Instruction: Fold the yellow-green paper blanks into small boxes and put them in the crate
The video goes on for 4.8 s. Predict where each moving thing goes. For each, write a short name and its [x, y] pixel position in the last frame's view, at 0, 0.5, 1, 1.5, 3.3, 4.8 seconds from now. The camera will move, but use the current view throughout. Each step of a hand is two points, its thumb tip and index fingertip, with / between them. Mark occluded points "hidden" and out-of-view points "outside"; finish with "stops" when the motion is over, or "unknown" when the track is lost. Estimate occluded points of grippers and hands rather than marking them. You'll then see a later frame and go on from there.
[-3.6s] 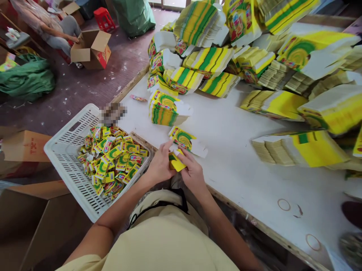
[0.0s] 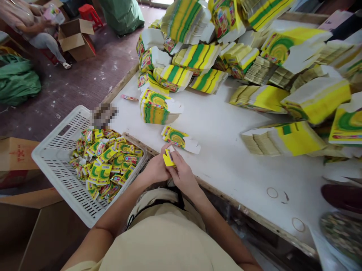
yellow-green paper box: [178, 139] [178, 139] [178, 139] [178, 139] [177, 138] [165, 156]
left hand: [174, 169]/[176, 148] [161, 152]/[155, 145] stops
right hand: [170, 165]/[168, 150] [177, 159]/[173, 153] [176, 165]/[171, 160] [173, 162]/[176, 145] [181, 145]/[182, 137] [173, 161]/[175, 164]

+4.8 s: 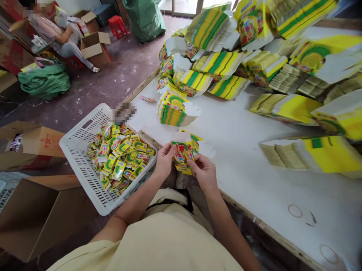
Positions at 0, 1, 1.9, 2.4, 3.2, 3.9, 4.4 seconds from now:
yellow-green paper box: [182, 153] [190, 164] [180, 157] [176, 154] [160, 154] hidden hidden
yellow-green paper box: [193, 141] [193, 141] [193, 141] [193, 141] [193, 141] [177, 149] [177, 150]
left hand: [178, 147]/[178, 147] [187, 175]/[191, 159] [177, 154]/[171, 148] [175, 151]/[170, 147] [155, 151]/[154, 148] [171, 154]/[170, 141] [171, 149]/[176, 148]
right hand: [187, 160]/[189, 163] [191, 160]/[189, 147] [187, 166]/[184, 160] [183, 160]/[187, 143] [183, 157]/[190, 142] [181, 159]/[190, 147] [179, 161]/[182, 157]

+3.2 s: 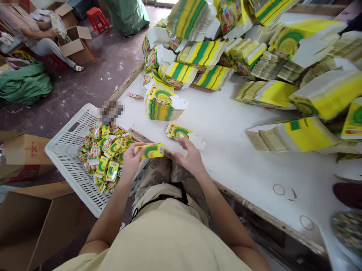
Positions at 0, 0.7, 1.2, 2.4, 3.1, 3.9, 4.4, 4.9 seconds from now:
yellow-green paper box: [181, 134] [166, 144] [165, 145] [174, 156] [166, 152] [126, 141] hidden hidden
yellow-green paper box: hidden [180, 135] [180, 135] [180, 135] [180, 135] [181, 134] [171, 142] [163, 148]
left hand: [144, 148]/[144, 146] [160, 150]/[159, 137] [159, 145]/[165, 143] [174, 167]/[178, 157] [161, 149]/[153, 143] [123, 143]/[120, 140] unknown
right hand: [174, 151]/[179, 136] [171, 154]/[179, 140] [169, 156]/[172, 151] [171, 159]/[171, 144] [174, 158]/[169, 148] [180, 145]/[185, 134] [175, 154]/[184, 142] [171, 157]/[173, 152]

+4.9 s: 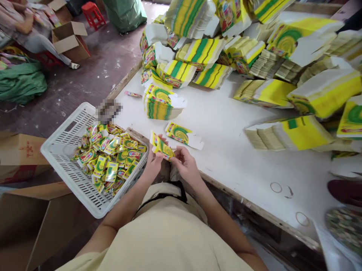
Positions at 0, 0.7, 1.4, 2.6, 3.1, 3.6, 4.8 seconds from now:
yellow-green paper box: [162, 148] [169, 150] [175, 162] [170, 150] [170, 150] [171, 146] [142, 145]
left hand: [164, 148]/[163, 145] [156, 147]/[161, 142] [177, 168]/[177, 152] [164, 147]/[160, 143] [162, 144]/[158, 141] [165, 144]/[159, 139] [133, 144]/[131, 142]
right hand: [170, 157]/[172, 152] [178, 154]/[177, 153] [175, 152]/[171, 144] [180, 157]/[175, 150] [179, 158]/[173, 151] [181, 153]/[176, 148] [175, 148]/[181, 133]

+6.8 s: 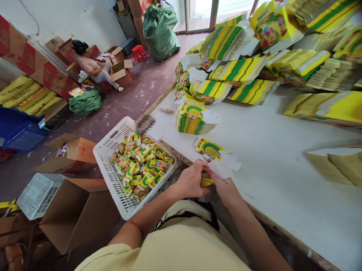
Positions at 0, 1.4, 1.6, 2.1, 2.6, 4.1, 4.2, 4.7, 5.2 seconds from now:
yellow-green paper box: [208, 178] [200, 164] [203, 162] [203, 165] [135, 150] hidden hidden hidden hidden
yellow-green paper box: [212, 151] [212, 151] [212, 151] [212, 151] [213, 150] [208, 169] [210, 171] [205, 168] [201, 164]
left hand: [209, 188]/[209, 167] [197, 158]/[192, 154] [198, 158]/[194, 153] [200, 160]/[195, 155] [145, 150]/[140, 146] [206, 184]/[206, 159] [207, 182]/[205, 161] [203, 179]/[209, 167] [193, 160]/[181, 149]
right hand: [208, 169]/[205, 157] [209, 172]/[206, 169] [212, 170]/[210, 166] [208, 174]/[214, 160] [214, 158]/[218, 151] [211, 174]/[221, 156] [212, 171]/[213, 156] [200, 175]/[200, 157] [209, 172]/[205, 159]

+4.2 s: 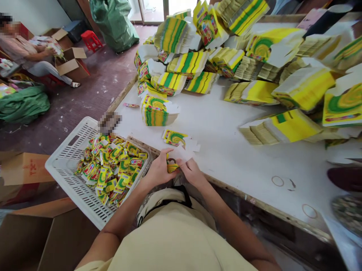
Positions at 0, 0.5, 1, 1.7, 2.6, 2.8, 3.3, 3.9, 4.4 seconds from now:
yellow-green paper box: [175, 160] [172, 158] [167, 155] [168, 156] [106, 159] hidden hidden hidden hidden
yellow-green paper box: [178, 139] [178, 139] [178, 139] [178, 139] [176, 140] [176, 141] [163, 148] [174, 149] [161, 152]
left hand: [176, 170]/[172, 151] [173, 168]/[176, 156] [162, 153]/[150, 144] [163, 152]/[153, 143] [117, 157]/[106, 151] [153, 157]/[147, 150] [152, 142]/[162, 134] [166, 147]/[167, 144] [164, 147]/[138, 130]
right hand: [178, 159]/[178, 145] [169, 165]/[168, 149] [177, 160]/[172, 149] [178, 162]/[173, 159] [182, 146]/[181, 139] [180, 146]/[184, 139] [169, 156]/[178, 147] [177, 155]/[176, 153] [176, 156]/[170, 155]

